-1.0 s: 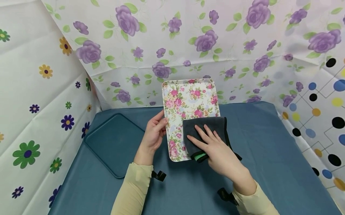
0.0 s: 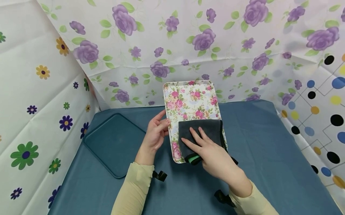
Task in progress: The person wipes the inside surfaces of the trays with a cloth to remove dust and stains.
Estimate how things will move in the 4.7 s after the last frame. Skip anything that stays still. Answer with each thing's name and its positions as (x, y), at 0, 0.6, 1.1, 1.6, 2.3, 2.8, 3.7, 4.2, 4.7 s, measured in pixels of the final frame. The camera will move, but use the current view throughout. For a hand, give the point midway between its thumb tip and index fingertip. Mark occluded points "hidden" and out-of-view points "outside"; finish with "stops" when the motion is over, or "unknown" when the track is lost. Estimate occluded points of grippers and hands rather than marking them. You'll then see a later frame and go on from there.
white floral tray: (195, 119) (194, 115) (192, 115) (189, 115) (188, 115) (190, 113) (189, 112) (186, 114) (186, 115)
dark gray and green cloth: (201, 140) (192, 142) (195, 142) (202, 140) (208, 139) (198, 143) (196, 145) (208, 141) (212, 140)
left hand: (167, 114) (166, 112) (164, 112) (163, 112) (162, 111) (162, 110) (163, 110) (161, 111) (160, 112)
right hand: (191, 145) (182, 148) (188, 148) (196, 146) (200, 144) (190, 149) (190, 154) (202, 150) (208, 147)

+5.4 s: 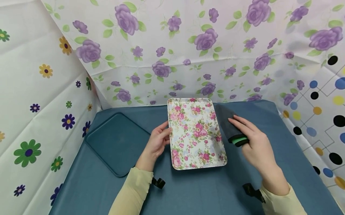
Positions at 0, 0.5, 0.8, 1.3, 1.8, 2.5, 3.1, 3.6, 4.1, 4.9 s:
white floral tray: (196, 133) (207, 142) (208, 142) (207, 144) stops
dark gray and green cloth: (231, 125) (237, 123) (236, 124) (234, 125) (231, 126) (229, 128) (227, 129) (224, 130) stops
left hand: (170, 124) (180, 131) (183, 132) (183, 135) (182, 138) (177, 134) (111, 140) (93, 153) (100, 156) (95, 144)
right hand: (236, 129) (243, 126) (243, 127) (242, 129) (238, 130) (236, 131) (234, 132) (232, 133) stops

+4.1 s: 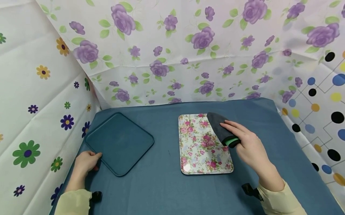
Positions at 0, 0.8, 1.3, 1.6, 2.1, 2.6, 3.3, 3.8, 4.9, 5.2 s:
teal plastic tray: (119, 143) (117, 142) (143, 135) (165, 132) (191, 132) (194, 134) (196, 134) (197, 135) (194, 133) (193, 132)
dark gray and green cloth: (222, 129) (222, 128) (215, 121) (201, 115) (184, 115) (186, 117) (190, 113) (192, 111) (194, 111) (189, 114)
left hand: (99, 156) (95, 144) (117, 134) (141, 129) (162, 125) (169, 127) stops
right hand: (229, 131) (229, 131) (222, 123) (209, 117) (185, 118) (180, 123) unknown

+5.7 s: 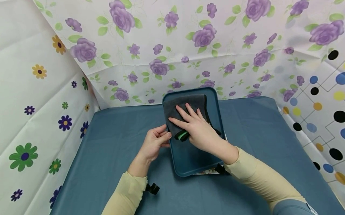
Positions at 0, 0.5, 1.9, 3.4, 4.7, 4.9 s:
teal plastic tray: (194, 131) (193, 132) (193, 130) (189, 128) (189, 124) (190, 124)
dark gray and green cloth: (185, 116) (192, 113) (190, 119) (195, 119) (184, 125) (185, 125)
left hand: (169, 128) (168, 128) (168, 125) (164, 125) (163, 121) (164, 121)
right hand: (180, 124) (186, 121) (182, 126) (191, 127) (178, 135) unknown

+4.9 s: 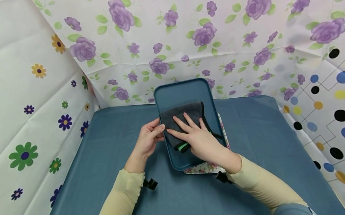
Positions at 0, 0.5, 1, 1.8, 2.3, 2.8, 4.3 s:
dark gray and green cloth: (185, 124) (188, 123) (193, 122) (184, 129) (183, 130) (182, 130) (195, 129)

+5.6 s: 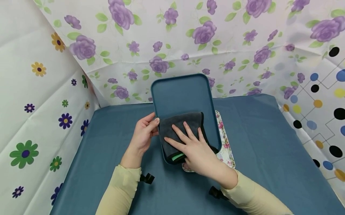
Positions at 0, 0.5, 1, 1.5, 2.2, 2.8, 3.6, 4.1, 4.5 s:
dark gray and green cloth: (183, 136) (188, 134) (194, 132) (185, 138) (183, 138) (192, 136) (192, 136) (184, 142) (183, 141)
right hand: (174, 146) (186, 136) (190, 133) (181, 143) (180, 147) (189, 140) (187, 141) (177, 153) (181, 149)

